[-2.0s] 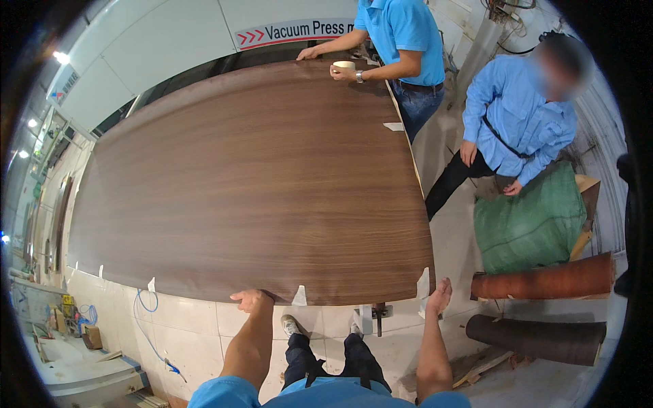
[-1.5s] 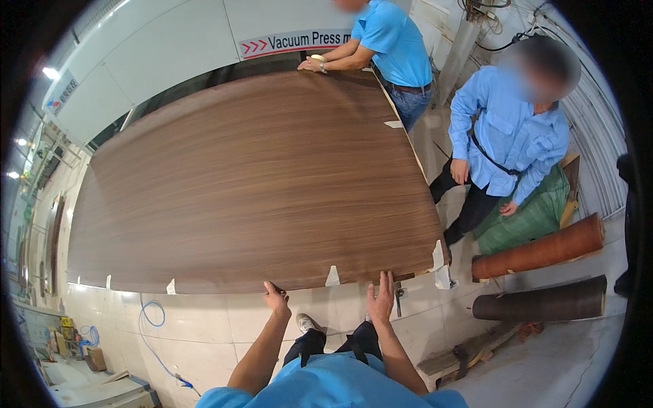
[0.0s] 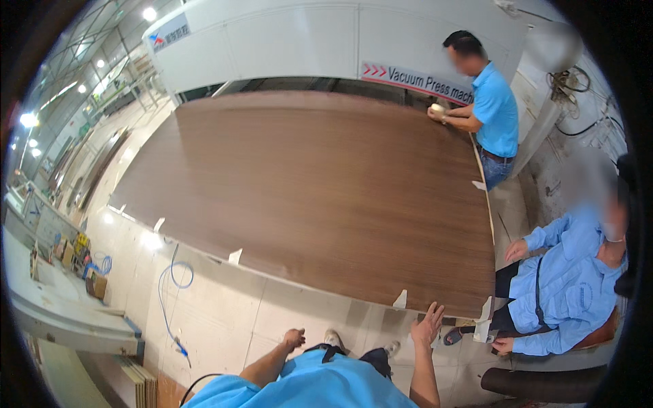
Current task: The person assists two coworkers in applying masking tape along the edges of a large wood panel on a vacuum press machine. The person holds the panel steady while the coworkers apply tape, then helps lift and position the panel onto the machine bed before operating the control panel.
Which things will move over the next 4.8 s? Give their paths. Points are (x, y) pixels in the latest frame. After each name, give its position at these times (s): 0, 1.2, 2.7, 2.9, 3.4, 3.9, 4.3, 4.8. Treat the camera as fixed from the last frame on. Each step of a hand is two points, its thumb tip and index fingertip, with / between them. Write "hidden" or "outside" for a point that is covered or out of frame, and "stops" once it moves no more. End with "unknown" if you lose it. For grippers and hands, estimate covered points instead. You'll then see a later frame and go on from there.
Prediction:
left hand: (305, 329)/(305, 333) (281, 275)/(278, 267) (285, 272)/(287, 257) (284, 272)/(286, 257) (242, 302)/(238, 290) (235, 340)/(236, 343) (187, 329)/(193, 334) (160, 327)/(165, 331)
right hand: (417, 322)/(438, 302) (354, 292)/(359, 278) (365, 203)/(381, 194) (382, 141)/(389, 128) (391, 114)/(394, 103) (241, 234)/(241, 238) (176, 283)/(182, 283) (143, 263)/(149, 265)

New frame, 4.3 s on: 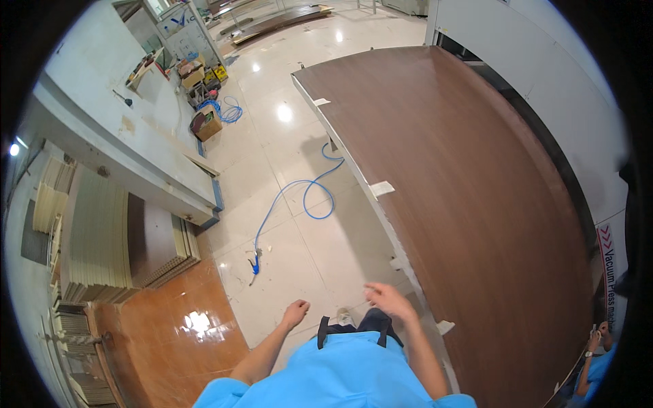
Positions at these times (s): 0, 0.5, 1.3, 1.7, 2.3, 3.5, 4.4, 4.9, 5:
large brown wood-grain veneer sheet: (469, 194) (469, 194) (469, 194) (469, 194) (469, 194) (420, 91) (458, 86) (475, 91) (479, 95)
left hand: (308, 304)/(307, 306) (271, 266)/(272, 272) (211, 163)/(213, 167) (218, 126)/(220, 130) (240, 86)/(240, 90) (327, 49)/(326, 52) (401, 50)/(400, 52) (448, 58)/(451, 59) (453, 63)/(455, 66)
right hand: (365, 294)/(364, 287) (316, 204)/(320, 207) (286, 93)/(289, 97) (287, 87)/(288, 92) (307, 99)/(306, 102) (299, 90)/(298, 95) (341, 74)/(339, 77) (401, 56)/(402, 59) (401, 57)/(402, 59)

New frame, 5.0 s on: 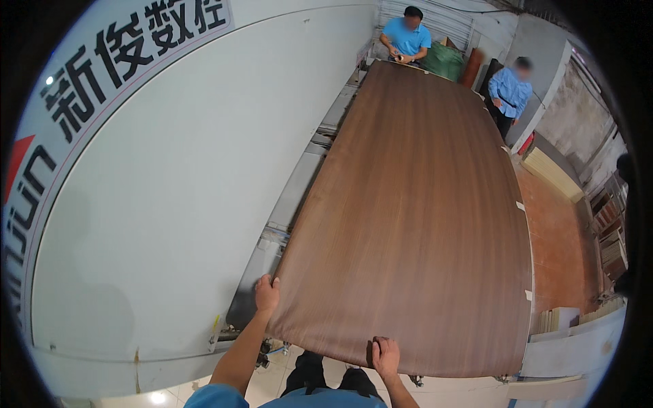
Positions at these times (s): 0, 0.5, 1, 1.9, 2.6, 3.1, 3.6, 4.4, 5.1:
large brown wood-grain veneer sheet: (420, 175) (411, 171) (408, 163) (359, 106) (334, 72) (338, 75) (348, 82) (350, 80) (363, 99)
left hand: (275, 278)/(269, 275) (274, 274)/(272, 283) (270, 270)/(267, 278) (234, 200)/(231, 211) (229, 129)/(223, 141) (235, 136)/(230, 147) (237, 138)/(232, 149) stops
right hand: (375, 344)/(378, 339) (363, 351)/(367, 351) (345, 344)/(348, 337) (276, 261)/(283, 249) (249, 155)/(257, 150) (262, 161)/(268, 156) (265, 166)/(272, 160) (270, 162)/(277, 156) (288, 127)/(289, 126)

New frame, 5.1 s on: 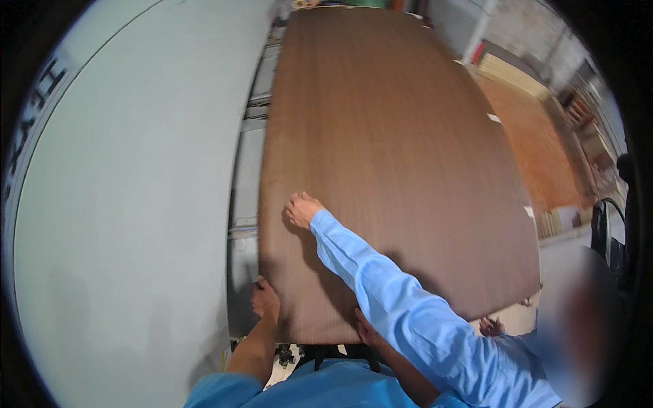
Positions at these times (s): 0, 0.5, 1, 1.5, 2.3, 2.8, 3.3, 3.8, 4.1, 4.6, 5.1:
large brown wood-grain veneer sheet: (380, 128) (362, 113) (359, 102) (362, 101) (356, 105) (358, 105) (360, 106) (362, 109) (359, 108) (358, 110) (364, 110)
left hand: (261, 278)/(259, 286) (267, 280)/(266, 287) (270, 281)/(270, 288) (271, 280)/(267, 284) (275, 280)/(273, 282) (276, 281)/(275, 284) (277, 282)/(275, 284) (278, 283)/(276, 285) (278, 284)/(276, 285) (277, 285)/(275, 286) (274, 278)/(273, 282)
right hand: (294, 207)/(293, 204) (280, 221)/(281, 214) (367, 318)/(370, 305) unknown

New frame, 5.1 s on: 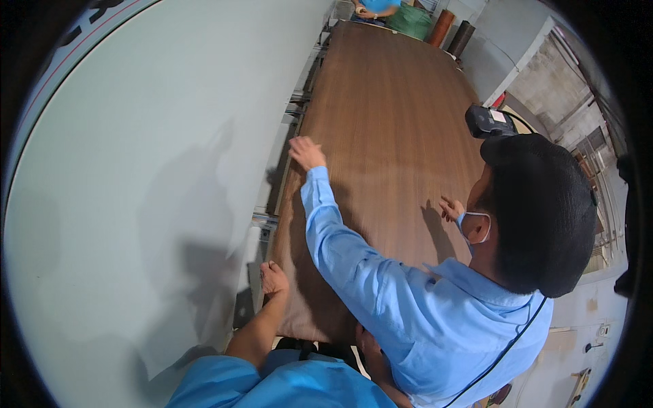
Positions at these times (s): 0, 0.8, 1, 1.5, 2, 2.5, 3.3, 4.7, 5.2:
large brown wood-grain veneer sheet: (390, 128) (356, 102) stops
left hand: (272, 262)/(269, 267) (289, 244)/(289, 225) (285, 229)/(284, 210) (273, 212)/(274, 196) (273, 238)/(274, 221) (255, 326)/(253, 322) (218, 380)/(217, 378) (99, 388)/(101, 361) (206, 336)/(210, 336)

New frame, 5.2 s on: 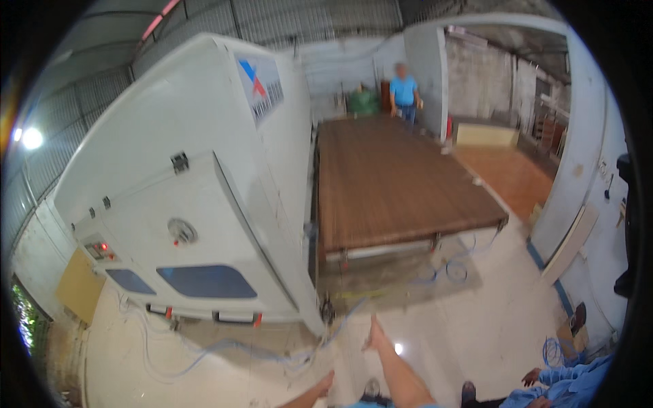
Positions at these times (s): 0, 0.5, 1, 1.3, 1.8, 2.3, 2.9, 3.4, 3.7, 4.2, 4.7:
left hand: (335, 369)/(334, 376) (314, 364)/(319, 373) (334, 313)/(333, 322) (349, 299)/(349, 306) (331, 330)/(329, 340) (333, 322)/(333, 332) (335, 316)/(332, 327) (350, 279)/(351, 284) (338, 193)/(342, 198) stops
right hand: (371, 301)/(370, 307) (352, 227)/(349, 238) (346, 209)/(346, 224) (339, 209)/(339, 222) (338, 210)/(336, 224) (354, 258)/(359, 248) (356, 263)/(358, 249) (359, 265)/(360, 249) (359, 239)/(364, 234) (366, 226)/(368, 224) unknown

